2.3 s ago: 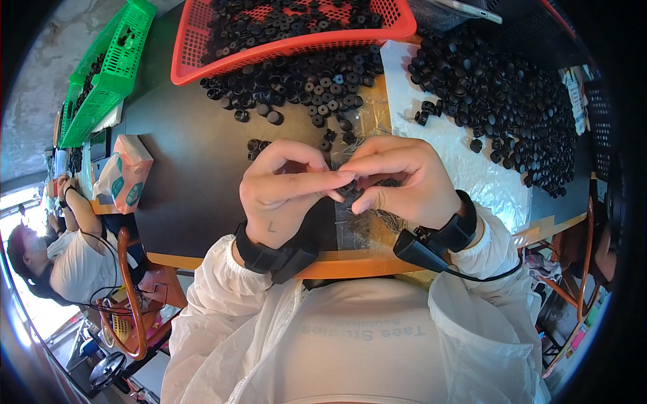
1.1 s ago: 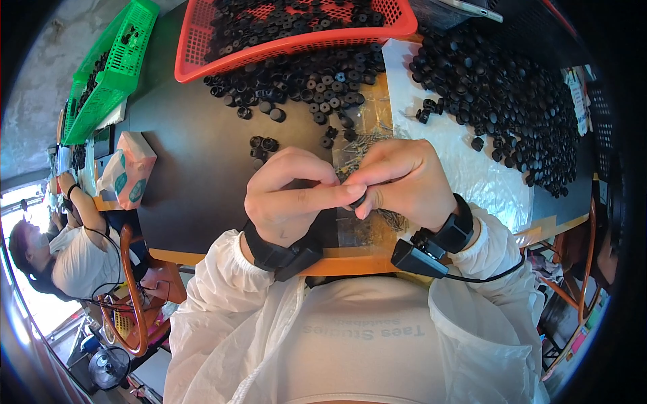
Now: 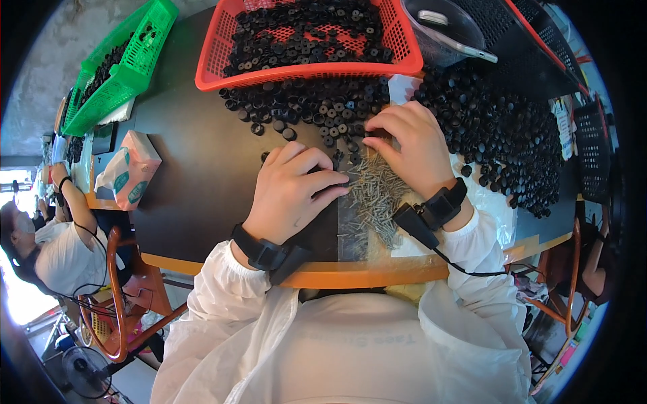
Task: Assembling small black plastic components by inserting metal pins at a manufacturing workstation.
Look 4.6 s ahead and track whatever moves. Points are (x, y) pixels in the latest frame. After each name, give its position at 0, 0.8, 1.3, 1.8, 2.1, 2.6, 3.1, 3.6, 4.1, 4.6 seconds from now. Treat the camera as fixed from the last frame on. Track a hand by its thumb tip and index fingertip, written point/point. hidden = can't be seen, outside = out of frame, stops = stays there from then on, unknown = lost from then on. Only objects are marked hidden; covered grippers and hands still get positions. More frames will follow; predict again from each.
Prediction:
black plastic disc: (372, 133) (363, 165) (362, 175) (364, 176) (369, 168) (368, 164) (371, 159) (371, 158) (368, 165) (362, 170)
small metal pin: hidden (351, 165) (353, 175) (357, 177) (361, 169) (360, 165) (363, 159) (364, 159) hidden hidden
bunch of black plastic caps: (266, 157) (266, 157) (266, 157) (266, 157) (266, 157) (278, 141) (295, 150) (299, 154) hidden hidden
black plastic cap: hidden hidden hidden hidden hidden hidden hidden (282, 170) (352, 164) (351, 171)
left hand: (337, 193)/(339, 180) (339, 173)/(337, 165) (339, 183)/(340, 174) (347, 189)/(325, 144) (284, 169)/(211, 102) (298, 156)/(236, 91) (315, 169)/(258, 94) (281, 181)/(271, 165) (351, 179)/(343, 153) (352, 183)/(348, 156)
right hand: (375, 140)/(371, 121) (370, 175)/(364, 153) (367, 185)/(362, 163) (367, 188)/(364, 168) (368, 181)/(366, 161) (368, 176)/(366, 156) (372, 170)/(369, 150) (373, 169)/(371, 151) (371, 177)/(368, 154) (367, 179)/(366, 158)

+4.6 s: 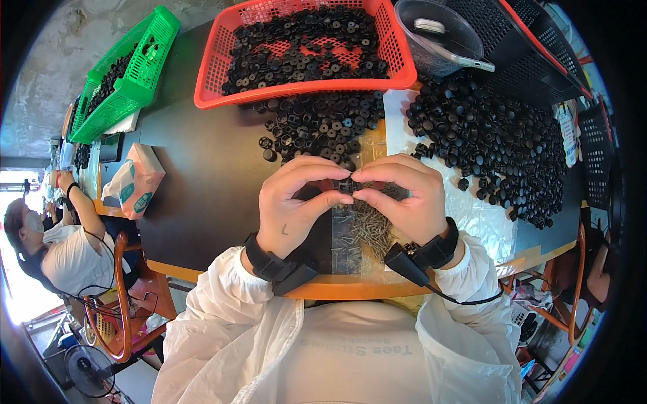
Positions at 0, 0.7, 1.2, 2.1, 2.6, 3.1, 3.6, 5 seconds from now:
black plastic disc: (355, 186) (356, 194) (358, 195) (396, 148) hidden hidden hidden hidden
black plastic cap: (345, 186) (348, 195) (350, 197) (394, 147) hidden hidden hidden hidden
black plastic disc: hidden hidden hidden hidden hidden (332, 188) (337, 182) (374, 181)
left hand: (346, 198)/(341, 172) (347, 205)/(345, 181) (346, 203)/(351, 183) (354, 206)/(351, 181) (327, 204)/(327, 189) (326, 195)/(326, 182) (328, 191)/(331, 174) (307, 163)/(312, 136)
right hand: (361, 194)/(358, 174) (358, 205)/(361, 185) (355, 205)/(359, 182) (392, 159)/(390, 135) (394, 166)/(394, 157) (391, 173)/(388, 166) (388, 178)/(386, 171) (370, 200)/(363, 169)

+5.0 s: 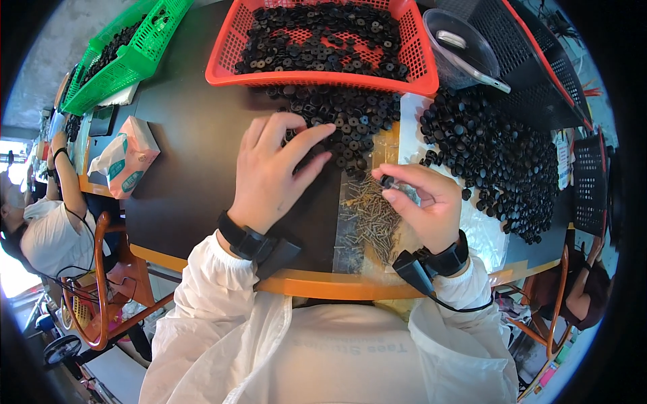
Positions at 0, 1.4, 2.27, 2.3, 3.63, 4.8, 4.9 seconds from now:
black plastic disc: (387, 182) (366, 200) (361, 203) (362, 202) (365, 226) hidden hidden
black plastic cap: hidden (356, 200) (350, 203) (350, 201) (360, 227) hidden hidden
left hand: (318, 156)/(330, 128) (357, 216)/(355, 185) (353, 218)/(348, 189) (352, 218)/(349, 189) (354, 238)/(364, 210) (339, 236)/(337, 224) (341, 233)/(338, 221)
right hand: (381, 200)/(379, 168) (366, 209)/(369, 189) (364, 212)/(369, 194) (365, 211)/(369, 194) (363, 240)/(357, 213) (381, 172)/(375, 151) (381, 169)/(377, 148)

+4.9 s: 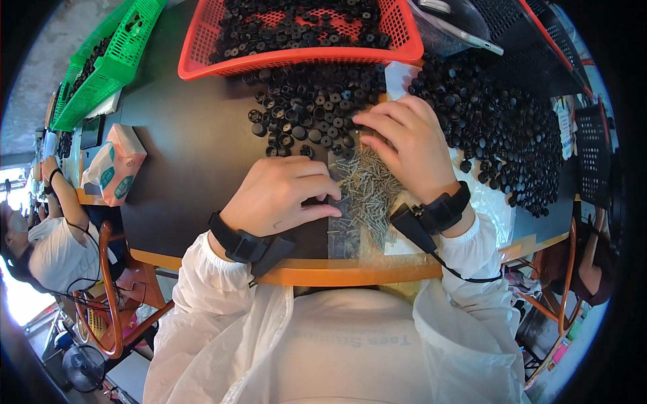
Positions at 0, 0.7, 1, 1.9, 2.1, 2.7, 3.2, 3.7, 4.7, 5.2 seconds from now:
black plastic disc: hidden (374, 126) (373, 130) (358, 171) (359, 166) (362, 166) (359, 175) (364, 196) (364, 163) (359, 162)
left hand: (333, 212)/(329, 200) (331, 191)/(332, 183) (336, 192)/(337, 184) (340, 177)/(343, 163) (340, 175)/(348, 161) (341, 182)/(342, 167) (340, 181)/(344, 168) (341, 200)/(351, 192) (295, 148)/(304, 131) (330, 172)/(318, 143)
right hand: (371, 141)/(363, 119) (374, 136)/(374, 118) (376, 142)/(374, 122) (359, 181)/(357, 166) (367, 171)/(366, 159) (358, 183)/(364, 157) (355, 189)/(361, 166) (359, 210)/(358, 186) (364, 176)/(364, 154) (363, 173)/(360, 151)

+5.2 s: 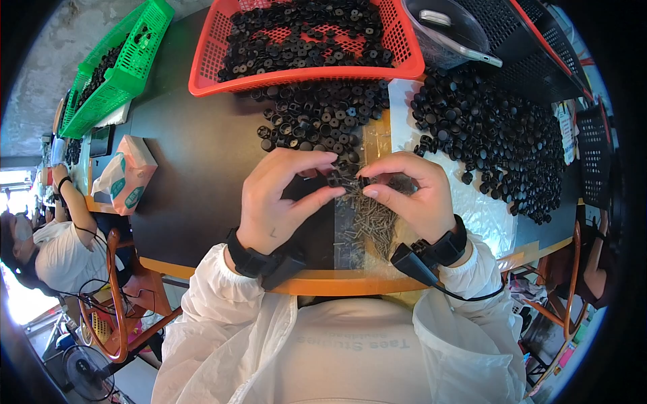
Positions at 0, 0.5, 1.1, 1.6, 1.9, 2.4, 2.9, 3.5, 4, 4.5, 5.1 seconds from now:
black plastic disc: (364, 182) (359, 190) (364, 196) (363, 199) (362, 201) (364, 233) (380, 213) (401, 184) (391, 208) (396, 204) hidden
small metal pin: (355, 182) hidden hidden hidden hidden (309, 178) stops
black plastic cap: (335, 179) (348, 192) (354, 197) (354, 199) (354, 200) (361, 235) (378, 213) (401, 184) (392, 209) (396, 204) (384, 154)
left hand: (336, 191)/(325, 164) (348, 205)/(344, 178) (353, 215)/(345, 183) (352, 213)/(350, 186) (351, 212)/(347, 184) (350, 240)/(354, 227) (348, 252)/(357, 241) (314, 179)/(315, 167) (377, 235)/(382, 200) (384, 229)/(392, 205) (321, 171)/(318, 158)
right hand: (367, 192)/(365, 171) (363, 200)/(359, 178) (363, 203)/(366, 185) (364, 208)/(368, 191) (365, 211)/(365, 190) (364, 236)/(351, 223) (363, 242)/(354, 235) (395, 204)/(390, 177) (375, 227)/(383, 199) (379, 212)/(382, 199) (383, 162)/(389, 147)

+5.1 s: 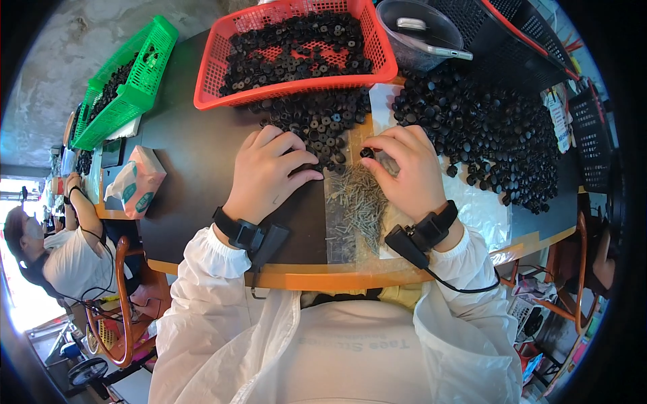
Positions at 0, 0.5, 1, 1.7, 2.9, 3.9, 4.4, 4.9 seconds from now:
black plastic disc: hidden hidden hidden hidden (341, 174) (334, 173) (342, 189) (344, 193)
left hand: (314, 174)/(309, 162) (314, 165)/(309, 165) (322, 181)/(317, 169) (222, 134)/(221, 122) (334, 183)/(338, 169) (330, 185)/(334, 163) (339, 201)/(337, 180) (339, 203)/(340, 186)
right hand: (369, 162)/(373, 148) (370, 157)/(370, 142) (359, 176)/(356, 166) (359, 179)/(357, 171) (359, 185)/(363, 176) (362, 183)/(364, 178) (353, 191)/(361, 172) (350, 197)/(361, 176)

